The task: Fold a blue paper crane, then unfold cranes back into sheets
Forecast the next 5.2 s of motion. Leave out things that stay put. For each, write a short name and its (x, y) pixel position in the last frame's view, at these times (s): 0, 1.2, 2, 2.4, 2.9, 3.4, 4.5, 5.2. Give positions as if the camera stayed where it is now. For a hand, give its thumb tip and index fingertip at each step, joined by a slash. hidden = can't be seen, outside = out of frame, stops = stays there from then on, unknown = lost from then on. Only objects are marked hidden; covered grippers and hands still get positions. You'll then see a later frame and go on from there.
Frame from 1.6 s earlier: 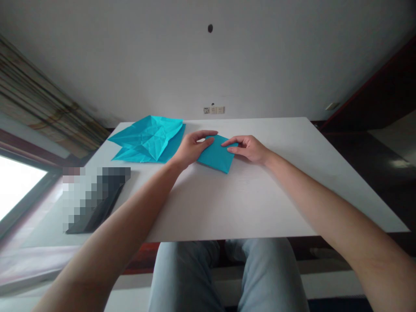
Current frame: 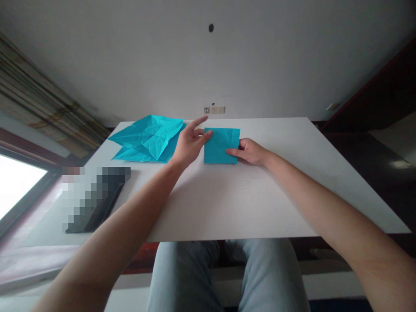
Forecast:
left hand: (214, 131)/(210, 119) (223, 145)/(213, 150) (207, 139)/(211, 133) (219, 156)/(216, 135) (224, 155)/(216, 135) (213, 144)/(210, 140) (222, 162)/(225, 149) (221, 162)/(225, 152)
right hand: (225, 153)/(221, 152) (230, 139)/(234, 144) (234, 140)/(233, 127) (234, 141)/(231, 137) (234, 142)/(232, 137) (232, 145)/(234, 136) (235, 149)/(232, 144) (234, 149)/(231, 143)

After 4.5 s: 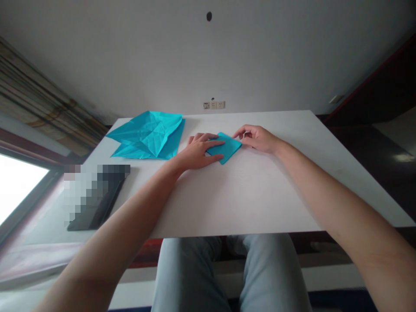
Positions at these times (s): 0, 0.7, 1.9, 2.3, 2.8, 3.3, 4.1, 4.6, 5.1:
right hand: (236, 143)/(233, 139) (236, 143)/(232, 137) (232, 140)/(234, 140) (232, 143)/(231, 141) (233, 142)/(231, 142) (230, 149)/(230, 144) (231, 148)/(229, 145) (229, 154)/(229, 145) (228, 157)/(228, 145)

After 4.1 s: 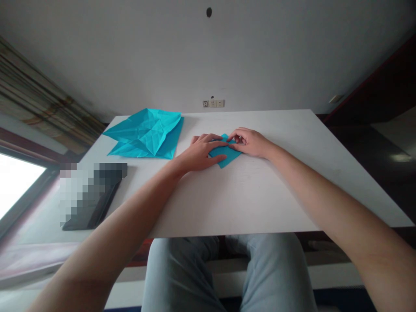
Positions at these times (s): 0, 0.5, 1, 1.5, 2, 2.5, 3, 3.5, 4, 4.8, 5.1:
left hand: (225, 157)/(228, 145) (225, 157)/(228, 145) (226, 158)/(228, 146) (227, 159)/(228, 145) (225, 160)/(227, 141) (226, 165)/(227, 139) (223, 160)/(218, 138) (223, 157)/(223, 139) (218, 147)/(220, 140) (220, 149)/(222, 143) (221, 153)/(225, 143)
right hand: (230, 147)/(228, 143) (228, 153)/(228, 144) (227, 156)/(227, 144) (227, 157)/(227, 143) (227, 152)/(226, 138) (228, 154)/(225, 141) (230, 154)/(235, 142) (230, 154)/(227, 136) (227, 157)/(226, 139) (227, 156)/(231, 133) (228, 155)/(227, 141)

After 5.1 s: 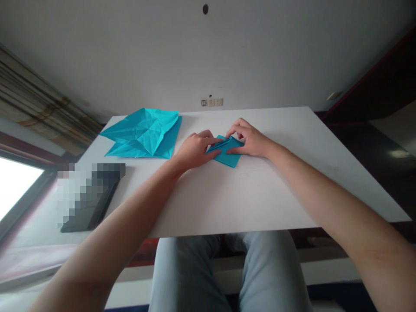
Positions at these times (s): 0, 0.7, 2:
left hand: (220, 152)/(223, 142) (219, 154)/(221, 150) (219, 133)/(211, 135)
right hand: (226, 154)/(225, 140) (227, 148)/(230, 147) (222, 143)/(227, 135)

